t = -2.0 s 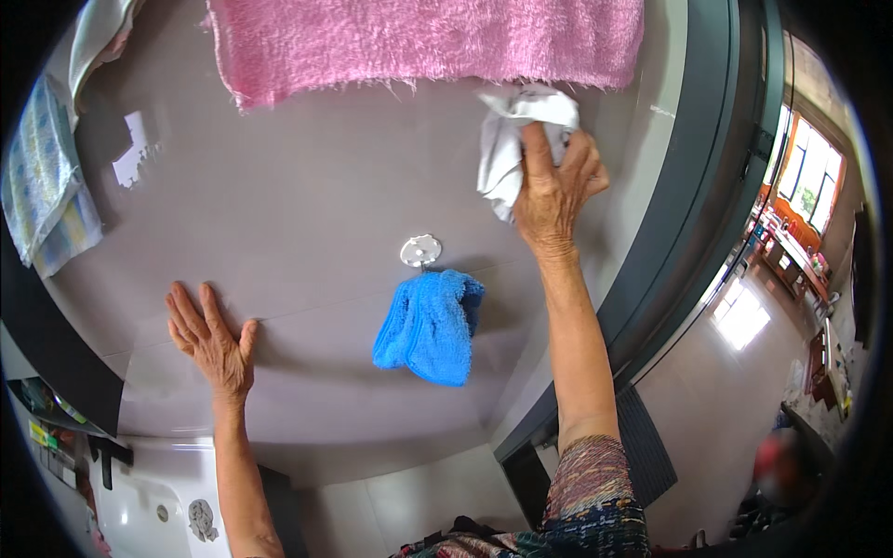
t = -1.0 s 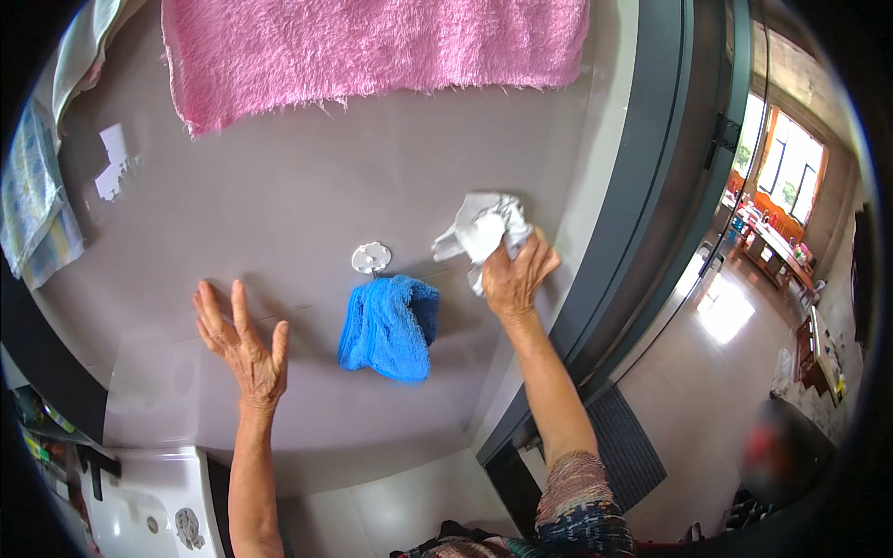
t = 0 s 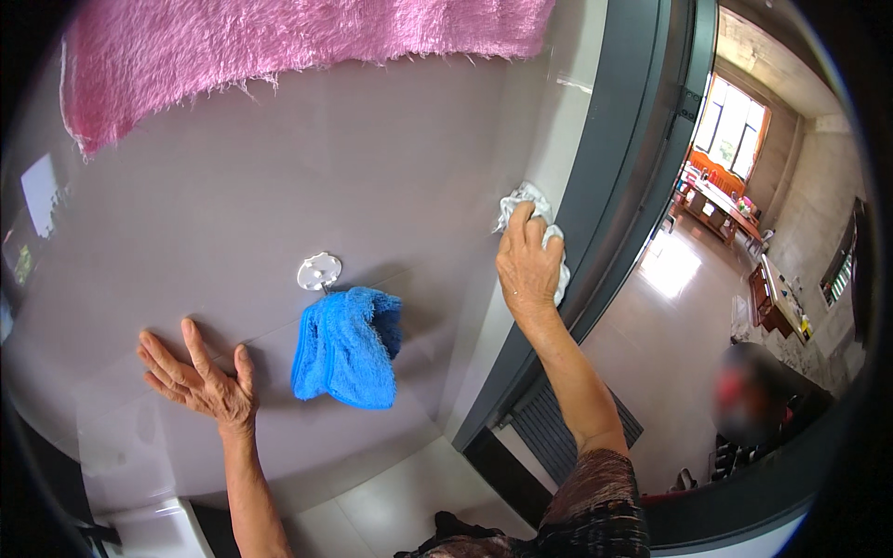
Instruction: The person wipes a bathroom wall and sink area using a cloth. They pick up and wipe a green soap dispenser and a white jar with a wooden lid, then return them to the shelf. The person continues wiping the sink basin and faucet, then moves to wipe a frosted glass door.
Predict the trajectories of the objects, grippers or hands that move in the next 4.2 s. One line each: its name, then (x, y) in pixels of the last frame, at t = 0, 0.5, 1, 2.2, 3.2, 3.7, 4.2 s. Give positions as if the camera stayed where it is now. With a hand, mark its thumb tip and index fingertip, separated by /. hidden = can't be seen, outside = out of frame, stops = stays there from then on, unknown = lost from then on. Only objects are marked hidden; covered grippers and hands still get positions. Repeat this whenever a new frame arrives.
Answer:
white cloth: (530, 220) (485, 255) (469, 262) (332, 404) (169, 471) (84, 433) (134, 484)
right hand: (520, 239)/(522, 223) (483, 261)/(495, 226) (442, 273)/(471, 247) (340, 406)/(324, 414) (195, 472)/(179, 482) (95, 443)/(78, 443) (158, 486)/(141, 490)

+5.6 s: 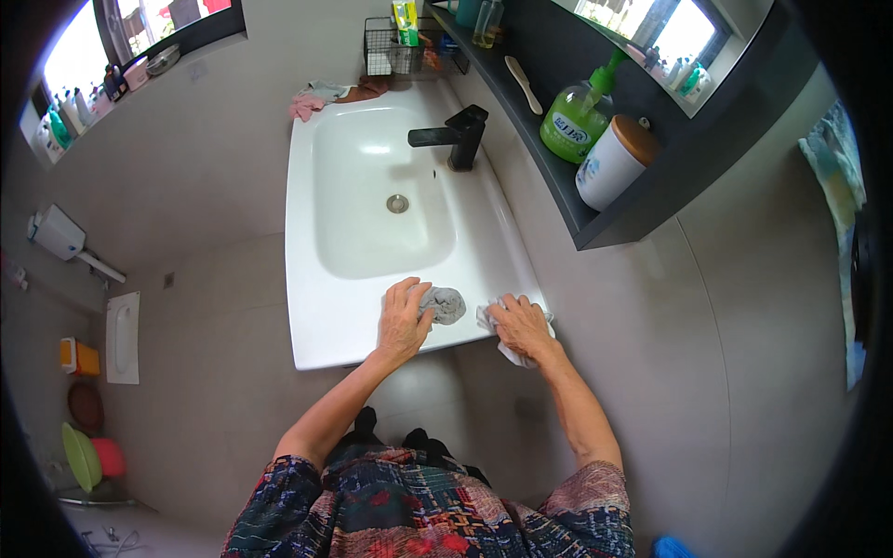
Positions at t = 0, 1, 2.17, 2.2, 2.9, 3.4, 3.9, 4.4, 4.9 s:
white cloth: (513, 329) (514, 291) stops
small grey rag: (442, 304) (440, 309) (520, 414) (519, 415) (432, 303) (429, 304) (400, 305) (374, 330) (418, 305)
green soap dispenser: (576, 119) (576, 119) (573, 107) (571, 106) (421, 267) (397, 342) (366, 355) (343, 336) (353, 332)
left hand: (429, 311)/(427, 284) (444, 303)/(428, 297) (585, 139)/(551, 90) (584, 139)/(550, 91) (426, 298)/(417, 259) (397, 319)/(388, 280) (371, 338)/(371, 288) (346, 318)/(352, 278) (344, 315)/(348, 263)
right hand: (503, 328)/(492, 313) (461, 317)/(475, 280) (547, 410)/(535, 391) (545, 411)/(534, 392) (423, 326)/(443, 289) (431, 334)/(434, 290) (419, 324)/(414, 281) (384, 358)/(384, 325) (428, 325)/(423, 288)

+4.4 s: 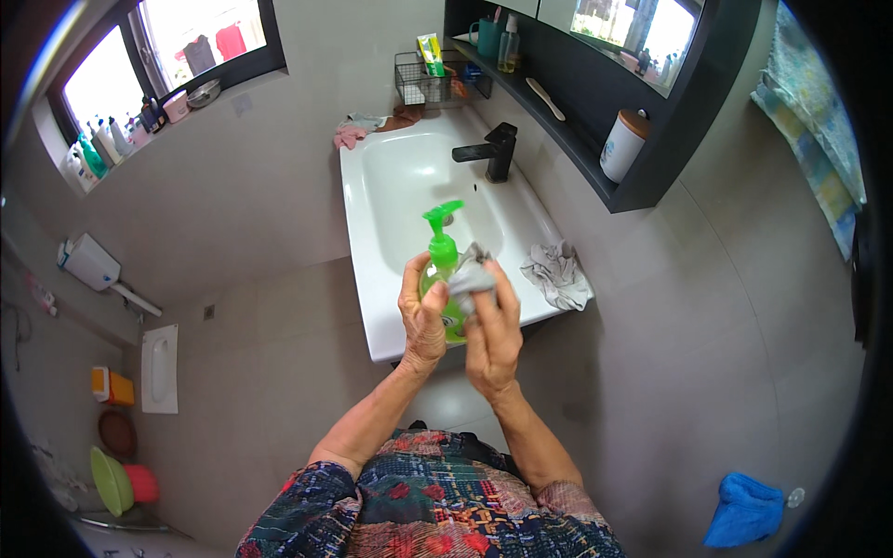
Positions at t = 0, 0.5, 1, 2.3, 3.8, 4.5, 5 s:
small grey rag: (472, 279) (496, 268) (498, 271) (491, 283) (490, 286) (504, 309) (496, 292)
green soap dispenser: (445, 289) (455, 284) (455, 267) (462, 310) (464, 311) (473, 322) (467, 301)
left hand: (439, 283)/(435, 257) (439, 278)/(432, 244) (482, 286)/(442, 237) (490, 329)/(460, 270) (481, 325)/(448, 241) (491, 338)/(471, 263) (486, 309)/(457, 261)
right hand: (475, 312)/(476, 280) (504, 287)/(495, 261) (488, 304)/(502, 273) (497, 273)/(489, 250) (492, 277)/(477, 259) (502, 280)/(480, 270) (514, 278)/(496, 265)

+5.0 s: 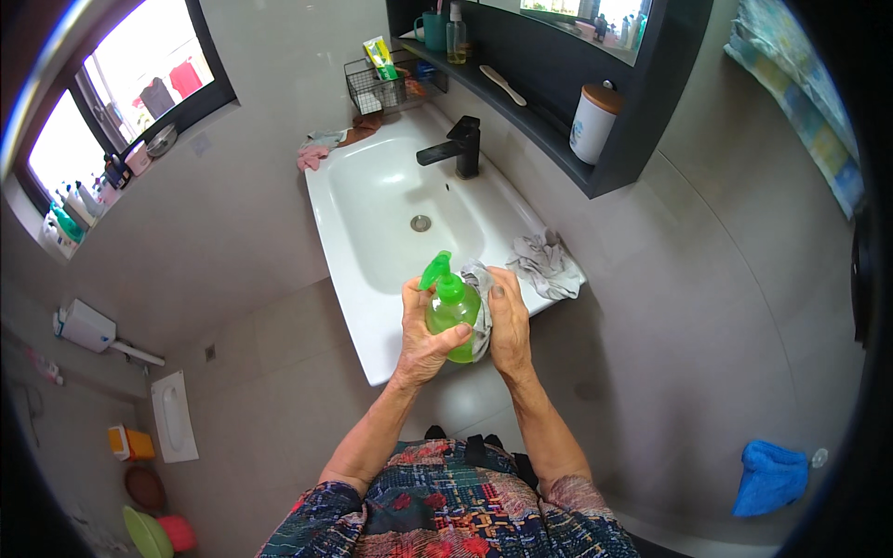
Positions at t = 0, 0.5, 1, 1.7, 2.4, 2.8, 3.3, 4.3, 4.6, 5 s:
small grey rag: (480, 304) (487, 323) (484, 301) (477, 329) (483, 327) (500, 349) (499, 322) (494, 329) (491, 318) (482, 314)
green soap dispenser: (453, 314) (461, 292) (450, 310) (445, 319) (457, 323) (464, 340) (467, 330) (455, 321) (461, 300) (447, 321)
left hand: (470, 325)/(434, 278) (463, 301)/(434, 260) (478, 332)/(446, 273) (469, 335)/(442, 284) (488, 355)/(459, 299) (482, 364)/(457, 285) (484, 354)/(457, 285) (463, 344)/(451, 290) (474, 325)/(449, 269) (471, 347)/(445, 286)
right hand: (496, 288)/(476, 274) (508, 302)/(496, 283) (489, 288)/(475, 270) (476, 338)/(477, 313) (464, 323)/(481, 305) (497, 316)/(479, 285) (484, 332)/(490, 309) (504, 303)/(478, 294) (507, 304)/(492, 287) (484, 291)/(460, 276)

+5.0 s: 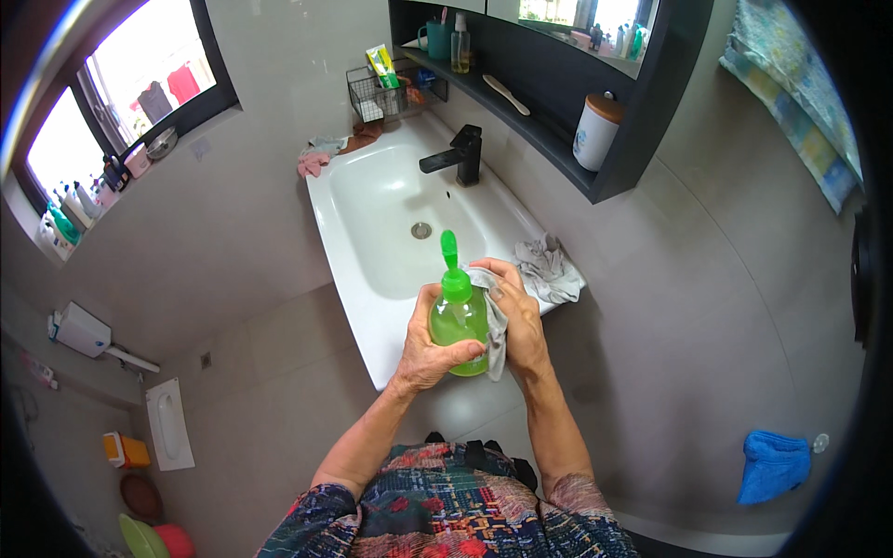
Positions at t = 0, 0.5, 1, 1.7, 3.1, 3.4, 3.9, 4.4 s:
small grey rag: (493, 314) (495, 316) (512, 318) (498, 333) (488, 321) (477, 329) (484, 308) (479, 319)
green soap dispenser: (459, 321) (466, 326) (478, 338) (469, 331) (445, 315) (443, 325) (451, 320) (433, 304)
left hand: (483, 345)/(456, 287) (483, 344)/(450, 291) (495, 364)/(479, 305) (480, 349)/(460, 304) (470, 339)/(435, 283) (466, 352)/(442, 288) (461, 338)/(435, 266) (439, 315)/(411, 276)
right hand: (495, 291)/(470, 277) (492, 301)/(479, 288) (516, 316)/(504, 275) (512, 329)/(502, 317) (484, 311)/(480, 287) (466, 334)/(470, 295) (493, 280)/(468, 285) (499, 310)/(469, 296)

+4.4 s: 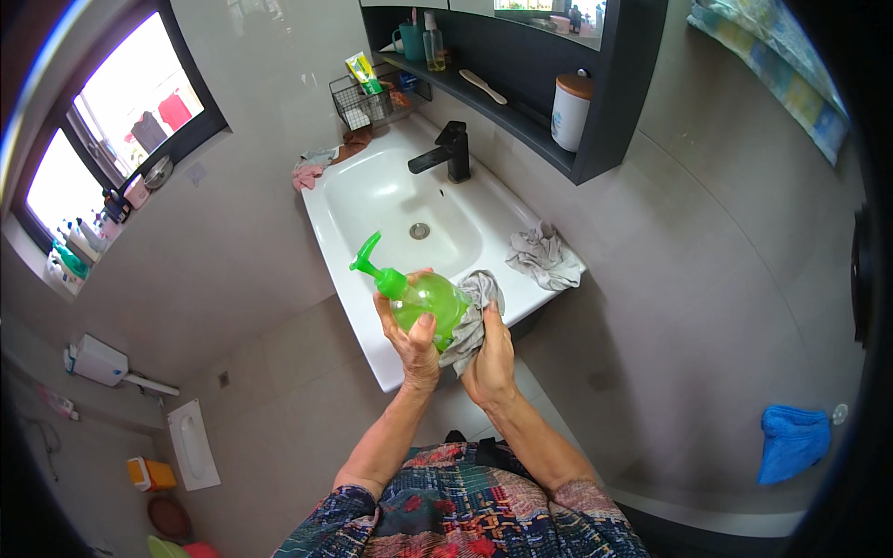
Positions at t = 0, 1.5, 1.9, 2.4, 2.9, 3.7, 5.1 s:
small grey rag: (473, 314) (451, 315) (449, 320) (438, 311) (458, 294) (428, 286) (478, 328)
green soap dispenser: (424, 303) (404, 317) (403, 322) (406, 332) (419, 297) (409, 301) (449, 305)
left hand: (430, 313)/(401, 277) (407, 327)/(384, 277) (398, 332)/(389, 278) (419, 361)/(406, 281) (427, 317)/(395, 281) (420, 305)/(397, 274) (464, 333)/(433, 279)
right hand: (492, 303)/(461, 292) (447, 313)/(444, 290) (457, 314)/(439, 303) (438, 329)/(424, 294) (447, 303)/(450, 276) (426, 308)/(427, 274) (489, 295)/(459, 293)

